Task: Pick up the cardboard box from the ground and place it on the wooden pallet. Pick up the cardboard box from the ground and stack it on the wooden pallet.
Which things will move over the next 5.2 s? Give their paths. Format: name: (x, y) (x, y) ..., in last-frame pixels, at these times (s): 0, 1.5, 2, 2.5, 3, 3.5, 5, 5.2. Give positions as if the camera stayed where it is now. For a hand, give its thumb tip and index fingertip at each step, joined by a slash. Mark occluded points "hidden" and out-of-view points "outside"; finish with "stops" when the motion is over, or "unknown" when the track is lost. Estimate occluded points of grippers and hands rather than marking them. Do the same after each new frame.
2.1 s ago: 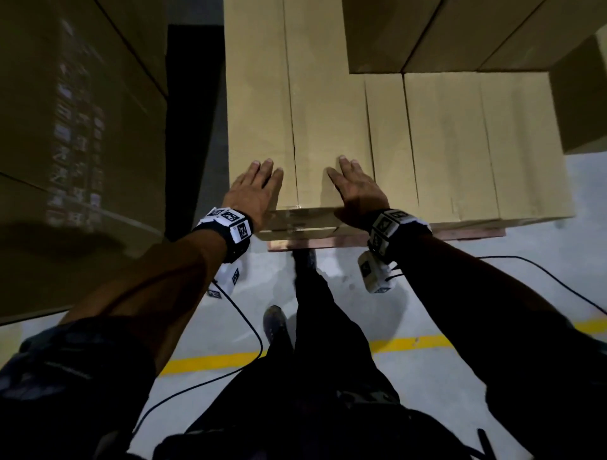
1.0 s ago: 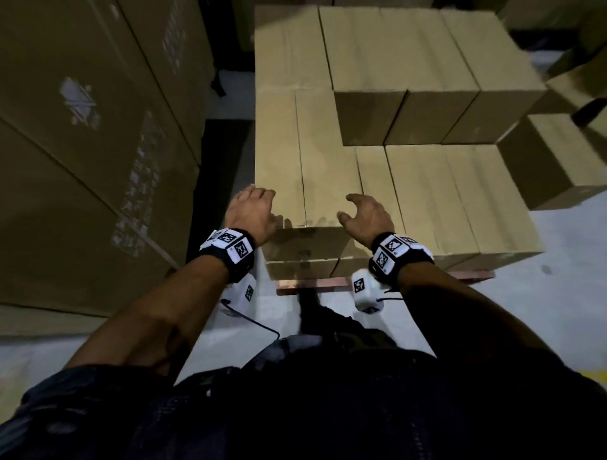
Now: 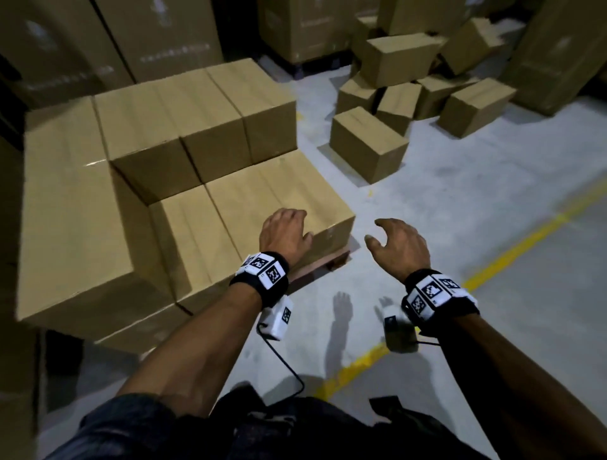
long brown cardboard box: (368, 143) (368, 143) (368, 143) (368, 143) (368, 143) (365, 143) (389, 45) (396, 41)
left hand: (314, 229)/(306, 210) (461, 63)/(450, 58) (436, 47)/(427, 45) (409, 38)/(399, 39) (383, 74)/(372, 79) (367, 126)/(354, 129) (399, 18)/(377, 8) (413, 16)/(392, 4)
right hand: (372, 237)/(380, 221) (491, 61)/(495, 57) (462, 37)/(462, 42) (430, 31)/(428, 31) (400, 63)/(396, 67) (381, 116)/(383, 113) (416, 14)/outside (428, 11)/outside

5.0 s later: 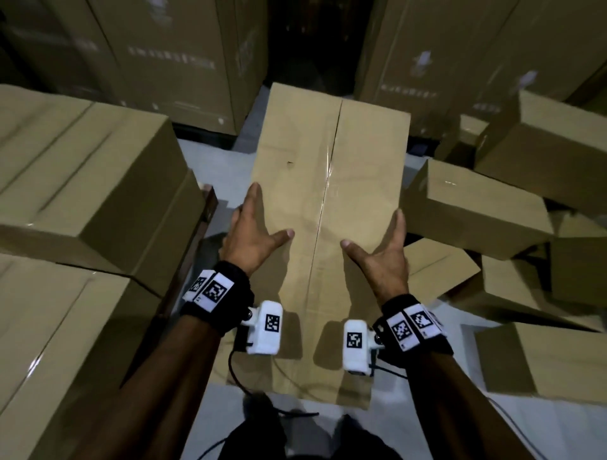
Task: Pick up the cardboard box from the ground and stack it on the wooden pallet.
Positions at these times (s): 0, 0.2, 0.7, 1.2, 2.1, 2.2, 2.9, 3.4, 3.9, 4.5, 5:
long brown cardboard box: (318, 237) (300, 262) outside outside outside outside outside outside outside outside outside
left hand: (289, 229)/(249, 182) (266, 268)/(208, 215) outside unknown
right hand: (346, 241)/(402, 209) (332, 272)/(394, 224) outside/(322, 389) outside unknown

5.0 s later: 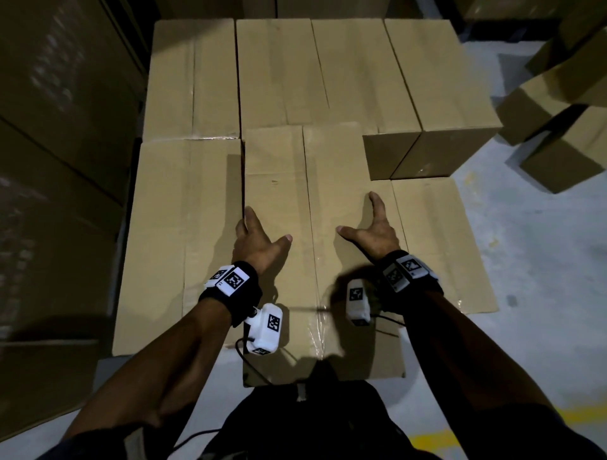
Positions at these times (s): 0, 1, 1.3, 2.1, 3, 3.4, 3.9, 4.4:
long brown cardboard box: (312, 245) (298, 239) (298, 241) (303, 231) stops
left hand: (288, 234)/(246, 206) (279, 230)/(241, 209) (280, 235)/(245, 213) (269, 298)/(253, 270) (257, 341)/(254, 302) (258, 339)/(252, 302) (257, 337)/(251, 303) (252, 341)/(251, 305)
right hand: (340, 226)/(374, 193) (326, 223)/(350, 196) (321, 226)/(345, 199) (316, 304)/(325, 268) (325, 335)/(325, 296) (326, 331)/(324, 292) stops

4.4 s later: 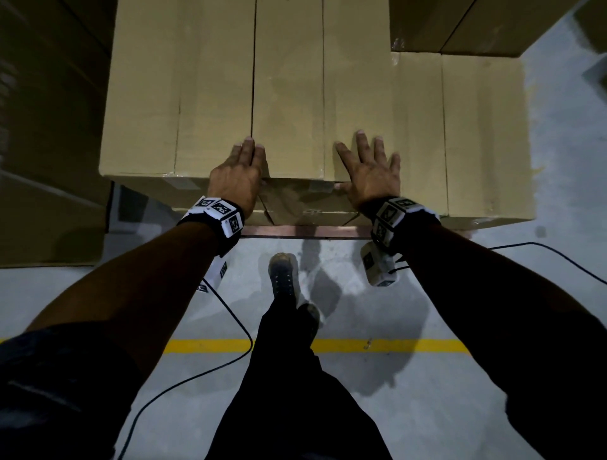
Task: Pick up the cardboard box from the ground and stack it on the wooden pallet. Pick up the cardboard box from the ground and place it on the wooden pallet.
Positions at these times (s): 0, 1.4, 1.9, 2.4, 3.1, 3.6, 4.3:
left hand: (253, 182)/(255, 140) (341, 218)/(338, 177) (364, 331)/(378, 279) outside/(571, 425) outside outside outside
right hand: (338, 183)/(341, 139) (446, 260)/(462, 230) (464, 396)/(486, 360) outside outside outside outside

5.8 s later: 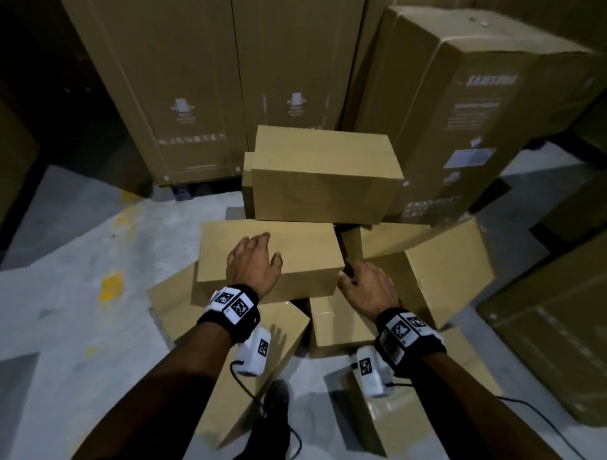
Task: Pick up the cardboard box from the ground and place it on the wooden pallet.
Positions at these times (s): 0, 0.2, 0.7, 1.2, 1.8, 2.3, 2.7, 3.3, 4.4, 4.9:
long brown cardboard box: (324, 174) (324, 174) (324, 174) (320, 172) (321, 176) (319, 178) (295, 189) (180, 323) outside hidden
left hand: (277, 251)/(265, 231) (281, 205)/(270, 194) (286, 147)/(273, 139) (281, 144)/(260, 139) (283, 144)/(258, 135) (279, 145)/(251, 140) (242, 160)/(205, 150) (59, 396)/outside unknown
right hand: (341, 272)/(349, 265) (343, 229)/(353, 223) (360, 163)/(374, 163) (369, 151)/(392, 149) (369, 153)/(395, 160) (364, 150)/(393, 158) (348, 162)/(377, 167) (241, 252)/(272, 225) outside unknown

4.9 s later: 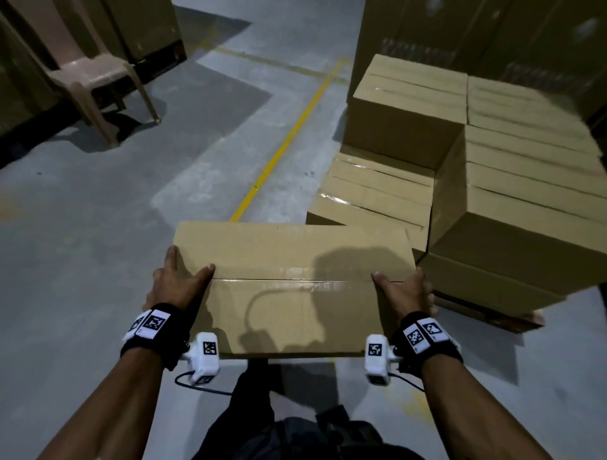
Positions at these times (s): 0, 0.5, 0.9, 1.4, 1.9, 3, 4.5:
long brown cardboard box: (296, 286) (307, 196) (332, 168) (358, 156) (357, 155) (359, 160) (371, 114)
left hand: (210, 267)/(170, 247) (254, 158)/(234, 141) (293, 133)/(279, 117) (328, 126)/(318, 111) (333, 133)/(332, 120) (370, 150)/(393, 149) (378, 104)/(393, 97)
right hand: (377, 272)/(421, 270) (376, 203)/(409, 218) (389, 181)/(415, 200) (403, 177)/(428, 196) (407, 176)/(427, 193) (357, 164)/(353, 188) (376, 112)/(389, 137)

